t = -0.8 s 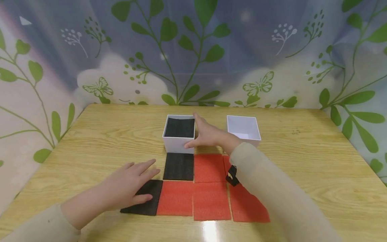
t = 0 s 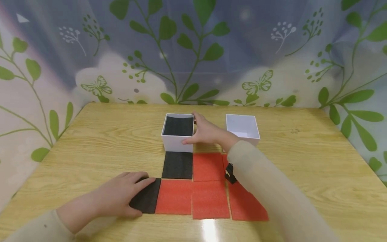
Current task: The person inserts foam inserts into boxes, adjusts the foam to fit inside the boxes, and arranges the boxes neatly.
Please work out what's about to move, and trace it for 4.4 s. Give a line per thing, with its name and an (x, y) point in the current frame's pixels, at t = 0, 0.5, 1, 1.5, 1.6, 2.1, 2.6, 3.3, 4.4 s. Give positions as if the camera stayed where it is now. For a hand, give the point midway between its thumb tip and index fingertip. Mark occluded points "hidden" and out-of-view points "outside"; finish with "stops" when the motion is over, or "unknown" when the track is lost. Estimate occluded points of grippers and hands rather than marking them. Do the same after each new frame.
black foam square: (144, 196) (143, 187) (154, 158) (166, 144) (168, 141) (175, 135) (177, 130) (179, 129) (180, 128)
left hand: (152, 192) (152, 183) (161, 158) (172, 145) (173, 143) (180, 139) (184, 139) (186, 136) (176, 133)

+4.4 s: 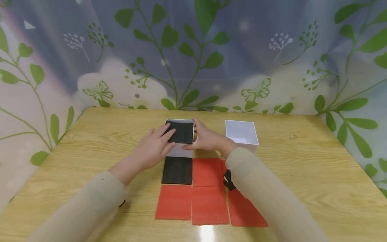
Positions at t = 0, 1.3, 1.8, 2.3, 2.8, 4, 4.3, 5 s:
left hand: (177, 137) (183, 140) (183, 139) (185, 140) (168, 138) (182, 139) (184, 129) (194, 129)

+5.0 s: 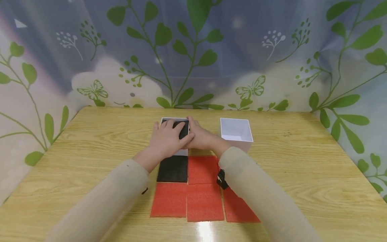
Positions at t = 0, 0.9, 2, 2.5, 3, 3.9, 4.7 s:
left hand: (189, 128) (190, 141) (171, 142) (175, 140) (175, 151) (174, 170) (174, 172)

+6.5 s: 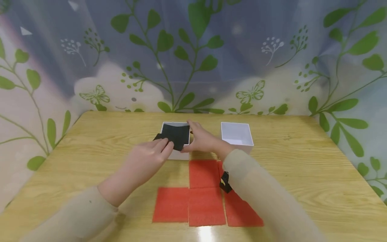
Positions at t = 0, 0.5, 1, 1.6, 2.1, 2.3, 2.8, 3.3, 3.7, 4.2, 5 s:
black foam square: (171, 141) (174, 137) (175, 135) stops
left hand: (170, 144) (175, 146) (176, 144) (178, 142) (178, 142) (182, 145) (183, 144) stops

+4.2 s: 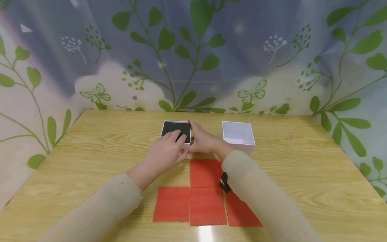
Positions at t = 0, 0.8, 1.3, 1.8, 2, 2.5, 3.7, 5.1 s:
left hand: (186, 142) (186, 141) (187, 139) (187, 139) (186, 139) (187, 146) (172, 142) (195, 138)
right hand: (186, 133) (185, 134) (184, 134) (184, 134) (184, 135) (185, 133) (185, 134) (244, 121)

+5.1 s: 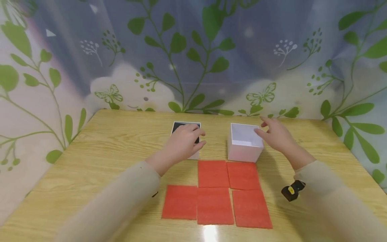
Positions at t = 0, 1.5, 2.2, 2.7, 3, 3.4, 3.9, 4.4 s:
empty white box: (246, 141) (236, 143) stops
left hand: (204, 139) (226, 134) unknown
right hand: (253, 123) (248, 143) (217, 175) (212, 175) (210, 176) (208, 175) (207, 175) (205, 173)

